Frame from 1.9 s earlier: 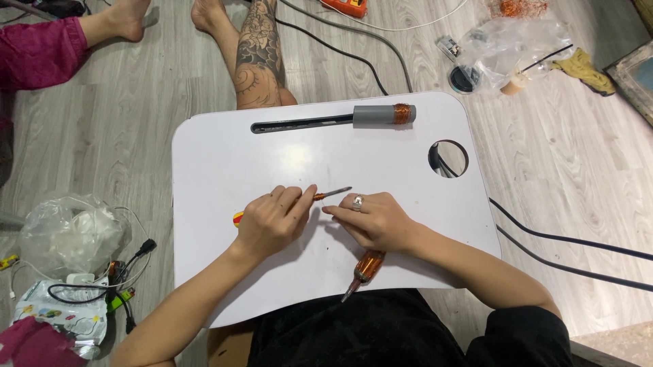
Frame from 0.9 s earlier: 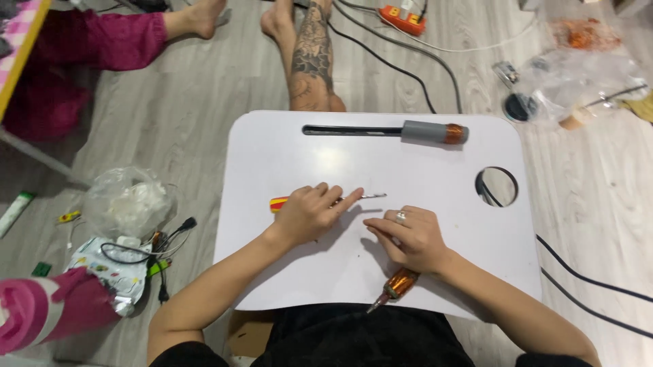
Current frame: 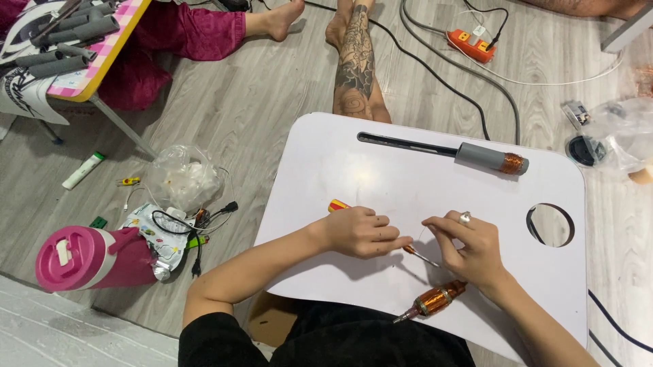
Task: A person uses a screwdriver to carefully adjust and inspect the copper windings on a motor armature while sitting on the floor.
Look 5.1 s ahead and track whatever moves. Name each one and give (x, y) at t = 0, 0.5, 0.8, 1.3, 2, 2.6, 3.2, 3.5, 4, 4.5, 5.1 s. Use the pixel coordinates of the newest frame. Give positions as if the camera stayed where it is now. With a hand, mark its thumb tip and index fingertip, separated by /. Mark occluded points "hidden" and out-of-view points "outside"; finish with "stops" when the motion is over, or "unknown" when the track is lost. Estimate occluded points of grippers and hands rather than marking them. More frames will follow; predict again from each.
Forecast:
red and yellow screwdriver: (384, 236) (382, 224) (387, 243) (378, 218) (384, 225) (381, 211) (389, 240) (384, 212) (381, 215) (391, 219) (381, 224)
copper-wound motor armature: (434, 301) (434, 301) (434, 301) (434, 301) (434, 301) (434, 301) (434, 301) (434, 301) (434, 301) (458, 278) (458, 276)
thin copper wire: (415, 239) (411, 234) (415, 249) (413, 227) (414, 233) (412, 221) (413, 244) (412, 219) (411, 221) (417, 227) (415, 229)
left hand: (399, 241)/(406, 238) (393, 227)/(403, 222) (396, 247)/(409, 250) (389, 217)/(411, 215) (392, 226)/(409, 223) (386, 208)/(401, 202) (396, 244)/(411, 243) (389, 213)/(406, 205) (390, 214)/(406, 210) (397, 220)/(418, 219) (395, 231)/(409, 228)
right hand: (432, 223)/(426, 224) (428, 239)/(421, 233) (431, 242)/(422, 240) (424, 239)/(417, 230) (429, 240)/(422, 232) (419, 247)/(407, 235) (418, 246)/(410, 232) (421, 241)/(407, 233) (425, 226)/(415, 223) (422, 233)/(415, 226) (426, 214)/(421, 213)

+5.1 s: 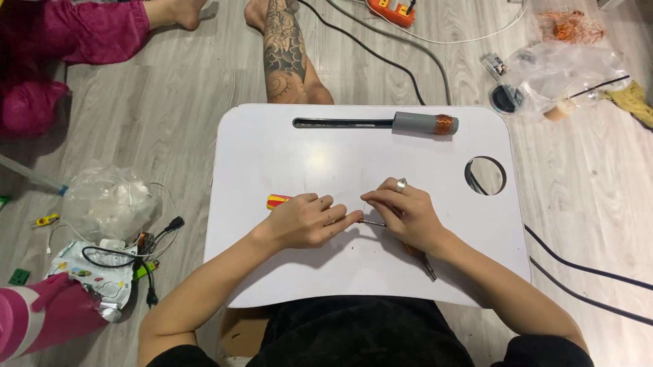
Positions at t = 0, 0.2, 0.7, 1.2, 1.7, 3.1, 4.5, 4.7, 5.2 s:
red and yellow screwdriver: (329, 213) (334, 212) (325, 214) (334, 205) (326, 222) (339, 228) (326, 208) (333, 220) (323, 194)
copper-wound motor armature: (411, 248) (412, 242) (408, 255) (408, 260) (425, 254) (427, 214) (418, 200) (418, 202) (414, 197)
thin copper wire: (362, 212) (364, 216) (356, 215) (357, 205) (359, 222) (367, 232) (361, 215) (363, 223) (356, 199)
left hand: (344, 218)/(357, 211) (347, 213)/(366, 211) (337, 217)/(349, 205) (339, 204)/(358, 196) (338, 224)/(357, 220) (358, 233)/(361, 230) (343, 212)/(350, 203) (353, 219)/(349, 219) (335, 190)/(357, 182)
right hand: (370, 195)/(364, 196) (368, 209)/(362, 207) (369, 213)/(365, 213) (362, 218)/(353, 212) (373, 210)/(366, 211) (379, 210)/(371, 212) (380, 209)/(369, 211) (373, 199)/(365, 203) (366, 215)/(356, 218)

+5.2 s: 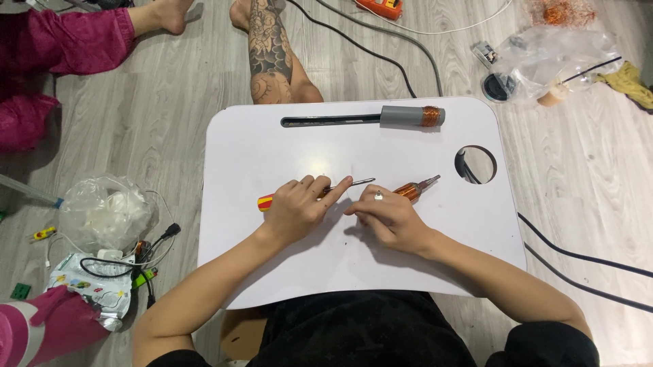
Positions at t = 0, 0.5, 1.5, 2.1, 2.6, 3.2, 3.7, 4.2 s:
red and yellow screwdriver: (316, 192) (323, 209) (325, 221) (324, 209) (322, 208) (322, 200) (323, 214) (315, 193)
copper-wound motor armature: (407, 193) (407, 193) (407, 193) (377, 187) (372, 177) (362, 188) (358, 189) (354, 197)
thin copper wire: (349, 195) (357, 204) (355, 222) (349, 211) (349, 204) (353, 198) (351, 215) (349, 196)
left hand: (328, 188)/(349, 179) (339, 209)/(354, 208) (347, 225)/(347, 220) (334, 207)/(349, 200) (337, 207)/(355, 196) (338, 198)/(350, 188) (343, 218)/(346, 216) (334, 192)/(344, 184)
right hand: (359, 210)/(349, 214) (366, 192)/(357, 191) (365, 207)/(358, 210) (361, 213)/(349, 212) (353, 199)/(352, 197) (364, 201)/(358, 201) (357, 208)/(356, 207) (354, 213)/(350, 213)

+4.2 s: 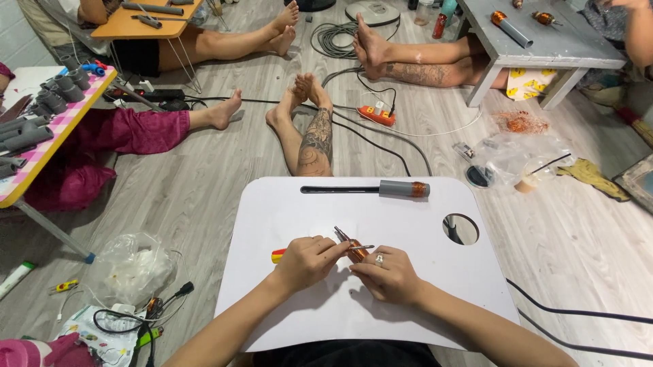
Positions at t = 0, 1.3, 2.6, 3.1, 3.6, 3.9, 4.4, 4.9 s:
red and yellow screwdriver: (322, 252) (321, 256) (316, 260) (323, 262) (326, 268) (325, 261) (321, 268) (334, 273)
copper-wound motor armature: (356, 252) (355, 253) (344, 275) (350, 302) (362, 316) (366, 332) stops
thin copper wire: (352, 255) (353, 256) (343, 258) (343, 256) (355, 265) (346, 261) (355, 265) (361, 277)
left hand: (339, 252)/(348, 244) (336, 255)/(348, 244) (340, 253)/(342, 246) (344, 255)/(348, 245) (350, 270)/(353, 266) (344, 259)/(349, 252) (344, 268)/(351, 266) (356, 277)/(356, 276)
right hand: (356, 272)/(353, 270) (367, 263)/(359, 258) (356, 273)/(348, 268) (353, 268)/(346, 266) (363, 250)/(356, 249) (347, 265)/(345, 263) (361, 255)/(357, 258) (363, 269)/(357, 267)

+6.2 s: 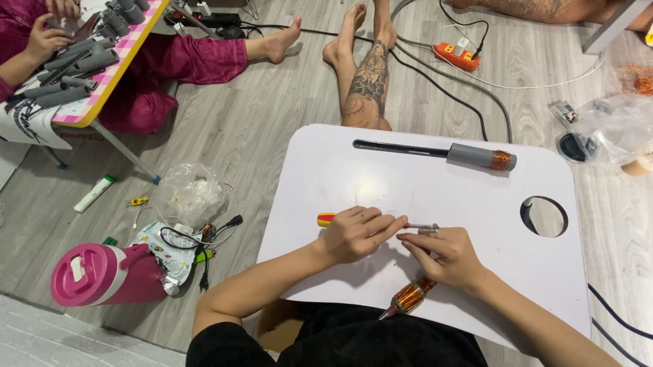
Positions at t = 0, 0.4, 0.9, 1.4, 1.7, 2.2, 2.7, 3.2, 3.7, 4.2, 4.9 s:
red and yellow screwdriver: (377, 223) (377, 233) (367, 218) (373, 241) (367, 223) (370, 225) (373, 235) (365, 208) (370, 242) (365, 219) (370, 223)
thin copper wire: (406, 229) (412, 236) (396, 223) (402, 246) (395, 228) (399, 235) (407, 240) (395, 222) (401, 248) (398, 228) (393, 226)
left hand: (392, 224)/(403, 219) (398, 234)/(402, 234) (379, 215)/(395, 208) (388, 246)/(400, 242) (380, 223)/(390, 213) (380, 227)/(388, 222) (395, 244)/(398, 241) (381, 207)/(394, 200) (395, 252)/(394, 247) (376, 223)/(390, 212) (388, 225)/(396, 217)
right hand: (407, 242)/(401, 240) (424, 222)/(417, 221) (400, 239)/(396, 237) (406, 242)/(395, 238) (398, 253)/(388, 243) (419, 238)/(406, 239) (431, 216)/(417, 222) (400, 250)/(391, 247) (405, 233)/(398, 230) (419, 235)/(409, 231) (401, 234)/(393, 235)

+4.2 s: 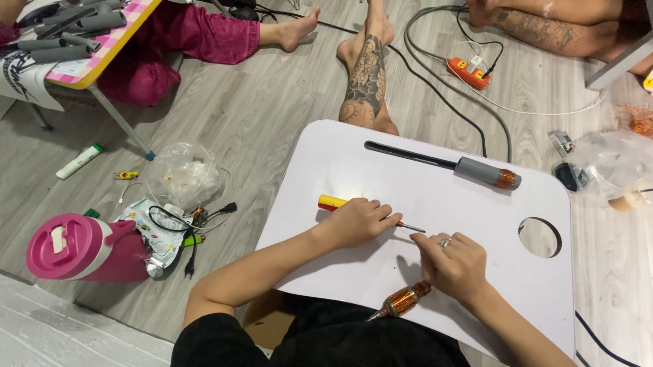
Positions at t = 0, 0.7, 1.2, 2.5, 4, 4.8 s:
red and yellow screwdriver: (371, 216) (380, 221) (382, 241) (381, 243) (390, 238) (371, 225)
thin copper wire: (404, 228) (402, 226) (412, 250) (410, 250) (413, 246) (401, 233)
left hand: (382, 221)/(398, 212) (398, 225)/(407, 217) (399, 250)/(407, 249) (394, 246)/(410, 246) (402, 239)/(415, 231) (384, 227)/(395, 223)
right hand: (426, 238)/(417, 233) (408, 234)/(400, 235) (428, 235)/(419, 235) (423, 242)/(409, 235) (411, 254)/(399, 251) (413, 244)/(408, 247)

